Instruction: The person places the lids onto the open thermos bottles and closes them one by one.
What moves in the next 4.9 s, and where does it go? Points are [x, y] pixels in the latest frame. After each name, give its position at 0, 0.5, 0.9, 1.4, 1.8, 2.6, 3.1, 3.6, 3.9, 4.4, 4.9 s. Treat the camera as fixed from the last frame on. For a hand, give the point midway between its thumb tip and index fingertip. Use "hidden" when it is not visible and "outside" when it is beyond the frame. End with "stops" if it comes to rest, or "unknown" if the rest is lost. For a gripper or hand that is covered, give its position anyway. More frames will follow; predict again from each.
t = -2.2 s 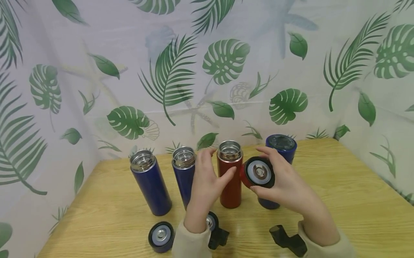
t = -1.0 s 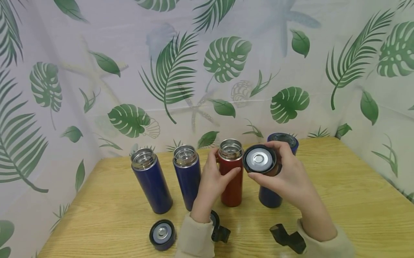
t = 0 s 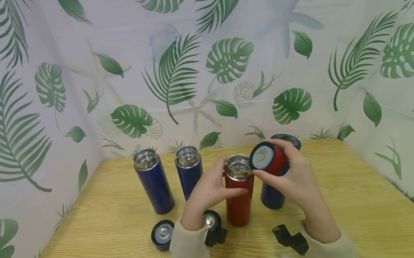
red thermos bottle: [239, 196] [241, 199] [241, 201] [246, 206] [246, 206] [243, 206] stops
red thermos lid with silver top: [268, 159] [266, 161] [265, 160] [250, 165] [269, 157] [254, 164] [246, 171] stops
left hand: [244, 171] [244, 171] [245, 172] [250, 176] [250, 177] [247, 177] [246, 174] stops
right hand: [263, 154] [258, 157] [260, 156] [247, 162] [265, 154] [250, 161] [243, 169] [243, 172] [244, 169] stops

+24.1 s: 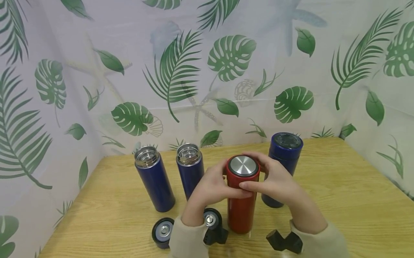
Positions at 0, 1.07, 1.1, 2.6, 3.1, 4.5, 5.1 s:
red thermos bottle: [241, 202] [240, 201] [240, 201] [240, 199] [238, 196] [238, 179] [238, 179]
red thermos lid with silver top: [243, 171] [241, 170] [241, 170] [241, 168] [240, 166] [238, 148] [239, 148]
left hand: [250, 173] [247, 170] [247, 170] [248, 170] [246, 169] [237, 157] [233, 157]
right hand: [244, 165] [243, 162] [243, 163] [242, 163] [241, 161] [242, 144] [250, 146]

